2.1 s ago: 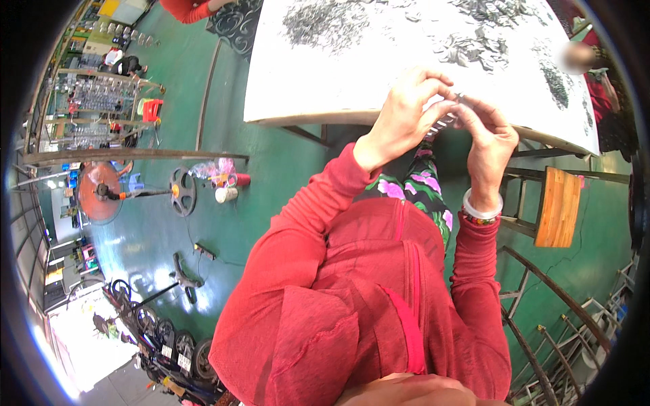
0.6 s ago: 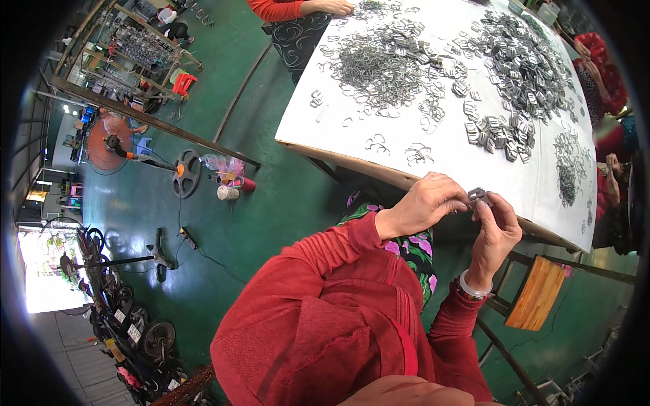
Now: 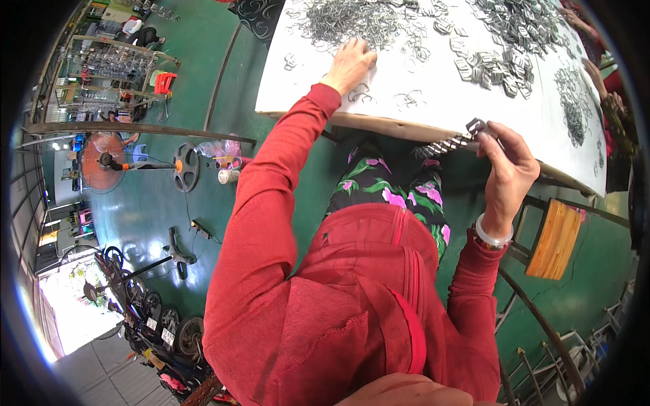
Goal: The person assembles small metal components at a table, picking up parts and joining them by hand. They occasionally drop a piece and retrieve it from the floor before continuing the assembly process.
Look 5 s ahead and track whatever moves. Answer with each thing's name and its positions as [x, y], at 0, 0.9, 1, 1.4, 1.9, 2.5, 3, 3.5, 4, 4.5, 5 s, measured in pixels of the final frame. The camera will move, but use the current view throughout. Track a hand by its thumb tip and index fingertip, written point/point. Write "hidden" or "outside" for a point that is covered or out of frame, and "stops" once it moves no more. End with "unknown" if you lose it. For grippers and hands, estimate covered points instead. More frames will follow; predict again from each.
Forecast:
long chain of linked metal clips: [449, 143] [467, 144] [463, 144] [469, 143] [462, 150] [478, 141] [471, 140] [493, 151] [550, 234] [540, 280] [548, 326]
left hand: [369, 61]/[369, 60] [477, 127]/[477, 117] [473, 128]/[475, 118] [459, 137]/[466, 131] [464, 144]/[469, 141] [473, 141]/[475, 134] [423, 78]/[422, 72] [372, 49]/[371, 36] [376, 11]/[369, 8] [575, 258]/[575, 253] [559, 325]/[562, 317]
right hand: [483, 137]/[489, 123] [482, 139]/[489, 123] [476, 140]/[483, 124] [519, 96]/[524, 93] [525, 96]/[527, 91] [498, 134]/[505, 119] [490, 138]/[497, 123] [502, 136]/[504, 123] [589, 202]/[591, 193] [566, 276]/[572, 271] [547, 330]/[554, 336]

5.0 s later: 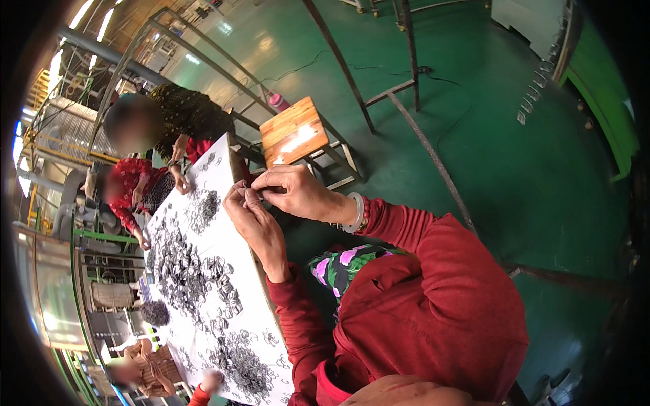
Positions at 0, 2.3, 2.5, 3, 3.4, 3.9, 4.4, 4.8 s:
left hand: [248, 191]/[246, 190] [311, 295]/[310, 290] [294, 351]/[301, 352] [264, 364]/[265, 365] [254, 375]/[254, 375] [261, 339]/[260, 338] [253, 340]/[253, 338] [262, 335]/[261, 332]
right hand: [263, 192]/[254, 185] [232, 172]/[246, 179] [208, 366]/[219, 356] [171, 293]/[181, 303] [204, 314]/[206, 318] [230, 279]/[228, 281] [257, 317]/[251, 315] [264, 328]/[257, 332]

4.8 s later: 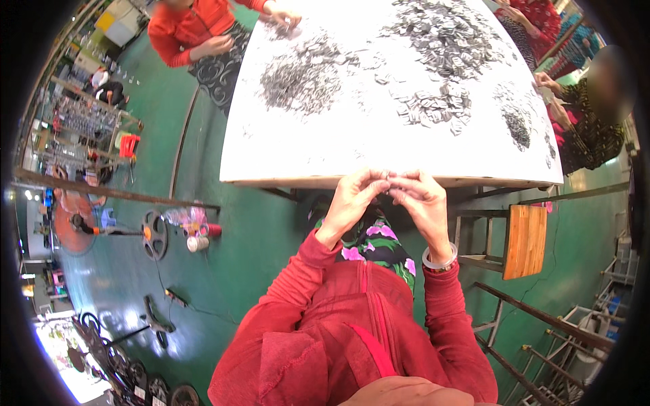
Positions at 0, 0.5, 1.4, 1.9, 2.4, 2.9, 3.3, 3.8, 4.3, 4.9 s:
short chain of linked metal clips: [389, 183] [396, 190] [421, 185] [435, 189] [437, 191] [432, 198] [432, 194] [425, 188] [429, 188] [415, 188]
small slotted metal clip: hidden hidden hidden hidden hidden hidden [457, 126] [449, 137] [435, 185] hidden
left hand: [385, 184]/[387, 181] [386, 190]/[391, 186] [413, 194]/[413, 193] [330, 110]/[330, 106] [329, 97]/[329, 96] [431, 191]/[429, 189] [424, 192]/[429, 191] [418, 188]/[423, 186] [429, 193]/[418, 182] [313, 123]/[312, 119]
right hand: [395, 193]/[391, 180] [454, 129]/[455, 123] [431, 189]/[434, 181] [444, 188]/[449, 180] [448, 192]/[451, 182] [440, 201]/[444, 192] [459, 152]/[462, 138] [453, 131]/[450, 119] [440, 188]/[443, 164] [424, 191]/[427, 182]

